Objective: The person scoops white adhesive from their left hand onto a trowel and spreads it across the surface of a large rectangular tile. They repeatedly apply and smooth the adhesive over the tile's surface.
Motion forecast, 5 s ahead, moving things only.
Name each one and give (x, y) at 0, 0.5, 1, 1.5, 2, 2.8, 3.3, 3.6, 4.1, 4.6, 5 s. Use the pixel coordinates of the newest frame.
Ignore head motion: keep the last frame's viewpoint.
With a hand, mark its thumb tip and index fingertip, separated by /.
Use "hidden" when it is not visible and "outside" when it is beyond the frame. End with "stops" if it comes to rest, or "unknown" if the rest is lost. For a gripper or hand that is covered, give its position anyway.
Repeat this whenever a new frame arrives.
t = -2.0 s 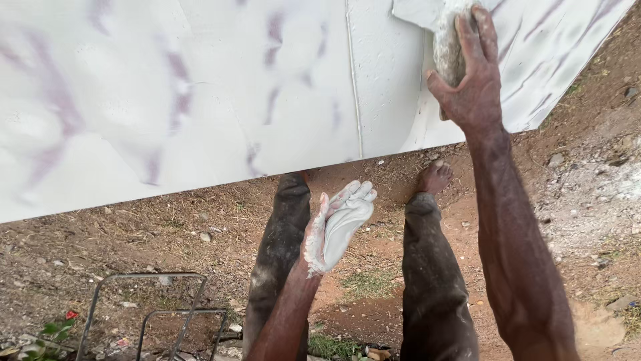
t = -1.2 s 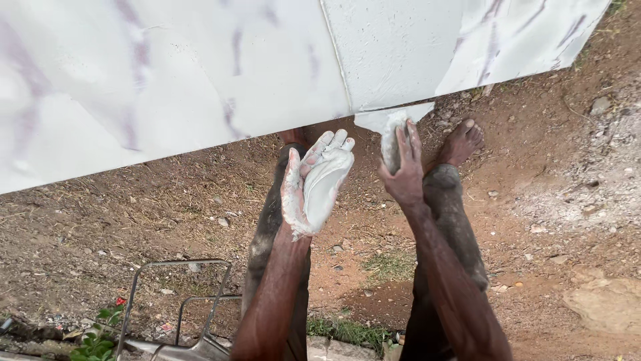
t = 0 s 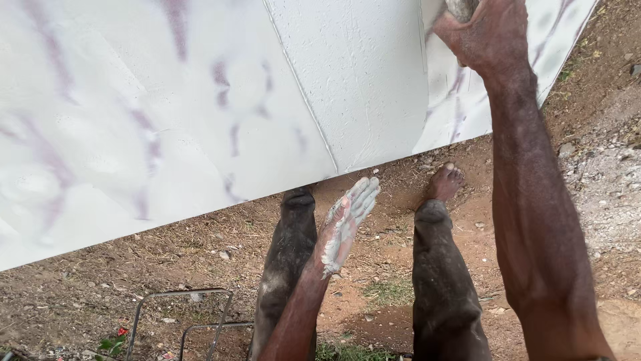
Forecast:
wide putty trowel: (459, 7) (453, 17) (442, 120) (395, 198) (388, 232) (116, 35) (557, 1) (420, 217) (355, 22) outside (343, 34)
left hand: (346, 200)/(365, 181) (350, 202)/(370, 183) (353, 224)/(372, 199) (322, 193)/(337, 180) (317, 191)/(364, 166) (331, 169)/(359, 150) (319, 180)/(346, 153) (313, 180)/(354, 160) (308, 174)/(349, 153) (294, 168)/(344, 146) (292, 190)/(338, 168)
right hand: (447, 12)/outside (437, 20)/(450, 9) (419, 147)/(447, 109) (386, 230)/(404, 191) (393, 275)/(395, 230) (196, 78)/(121, 20) (540, 53)/(543, 1) (437, 237)/(415, 210) (356, 69)/(372, 5) (326, 30)/outside (349, 77)/(349, 22)

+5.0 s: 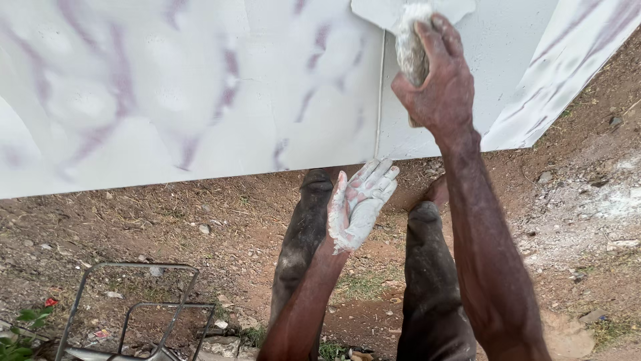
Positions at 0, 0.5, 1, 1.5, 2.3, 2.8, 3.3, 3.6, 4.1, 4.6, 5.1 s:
wide putty trowel: (413, 32) (414, 202) (500, 238) (543, 246) (613, 114) (569, 43) (558, 48) (518, 92) (446, 172) (440, 236) (492, 83)
left hand: (338, 167)/(378, 154) (328, 189)/(344, 171) (456, 168)/(520, 158) (494, 212)/(538, 186) (430, 185)/(452, 169) (435, 196)/(450, 183) (433, 200)/(444, 186) (440, 209)/(449, 192) (404, 203)/(409, 188) (402, 190)/(425, 181) (396, 172)/(426, 159)
right hand: (404, 74)/(423, 23) (413, 233)/(419, 195) (496, 286)/(526, 244) (548, 278)/(539, 223) (600, 145)/(606, 101) (551, 37)/(549, 36) (541, 44)/(554, 17) (496, 116)/(531, 73) (426, 184)/(455, 156) (435, 273)/(447, 236) (475, 114)/(504, 76)

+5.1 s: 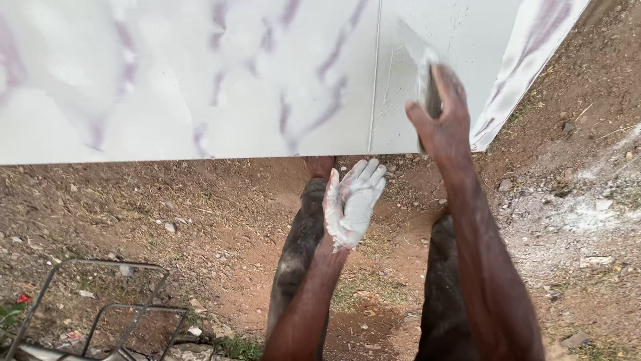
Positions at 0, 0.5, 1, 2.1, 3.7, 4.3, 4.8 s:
wide putty trowel: (429, 78) (405, 12) hidden (514, 250) hidden hidden (438, 152)
left hand: (330, 166)/(367, 156) (330, 155)/(367, 141) (331, 160)/(367, 149) (397, 169)/(446, 166) (362, 203)/(388, 199) (364, 194)/(389, 190) (360, 198)/(385, 192)
right hand: (413, 110)/(442, 72) (395, 21)/outside unknown

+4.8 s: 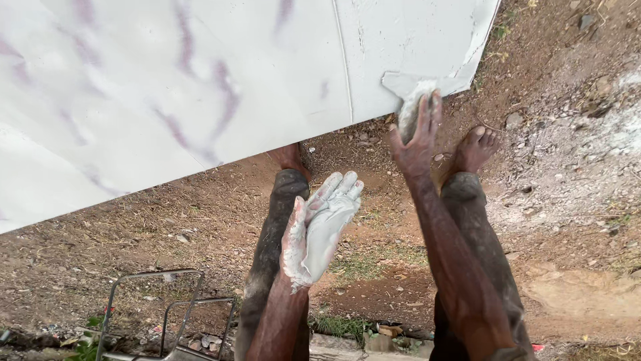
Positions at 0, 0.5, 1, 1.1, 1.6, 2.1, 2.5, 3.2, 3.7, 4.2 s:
wide putty trowel: (418, 98) (401, 205) (506, 173) (534, 31) outside outside outside outside outside (447, 43)
left hand: (296, 197)/(337, 176) (322, 196)/(357, 170) (347, 187)/(377, 165) (336, 182)/(364, 156) (318, 184)/(344, 156) (323, 182)/(348, 153) (331, 176)/(356, 147) (322, 181)/(347, 152) (326, 178)/(354, 149) (333, 195)/(353, 170)
right hand: (392, 122)/(428, 88) (410, 233)/(404, 190) (528, 223)/(482, 185) (526, 89)/(531, 32) outside outside outside outside outside (429, 83)/(463, 29)

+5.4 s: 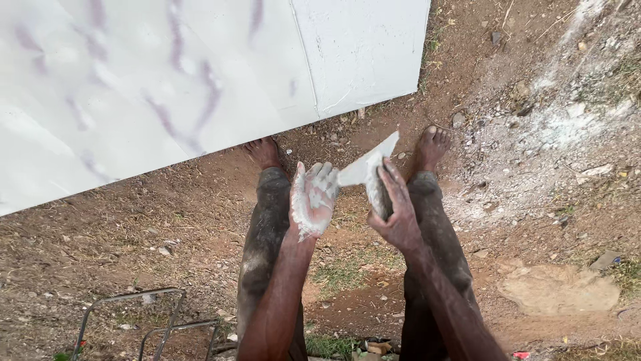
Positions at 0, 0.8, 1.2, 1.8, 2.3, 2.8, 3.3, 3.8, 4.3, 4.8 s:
wide putty trowel: (374, 172) (387, 119) (386, 123) (391, 122) (379, 145) (333, 214) outside outside outside outside
left hand: (295, 151)/(323, 147) (290, 175)/(314, 167) (293, 175)/(317, 168) (291, 172)/(314, 164) (287, 171)/(309, 163) (285, 164)/(318, 145) (273, 145)/(307, 129) (258, 132)/(294, 116) (274, 133)/(307, 119) (270, 136)/(304, 121)
right hand: (375, 201)/(386, 163) (377, 142)/(394, 107) (375, 146)/(390, 114) (378, 146)/(400, 107) (368, 178)/(385, 143) (342, 255)/(341, 212) (321, 58)/outside outside outside outside

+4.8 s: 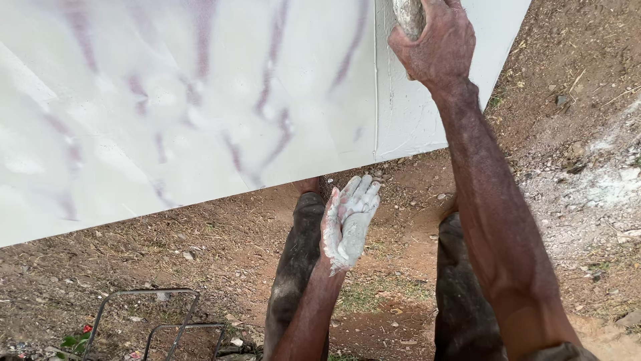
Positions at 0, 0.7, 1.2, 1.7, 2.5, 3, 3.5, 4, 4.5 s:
wide putty trowel: (408, 14) (410, 93) (441, 213) (386, 256) hidden hidden hidden (463, 200) (437, 269)
left hand: (332, 181)/(362, 166) (326, 197)/(354, 179) (341, 204)/(351, 182) (347, 200)/(389, 178) (326, 191)/(363, 176) (325, 193)/(361, 178) (321, 194)/(359, 178) (337, 200)/(366, 182) (381, 202)/(430, 191)
right hand: (398, 27)/outside (408, 129)/(420, 86) (446, 248)/(441, 213) (404, 294)/(407, 258) unknown

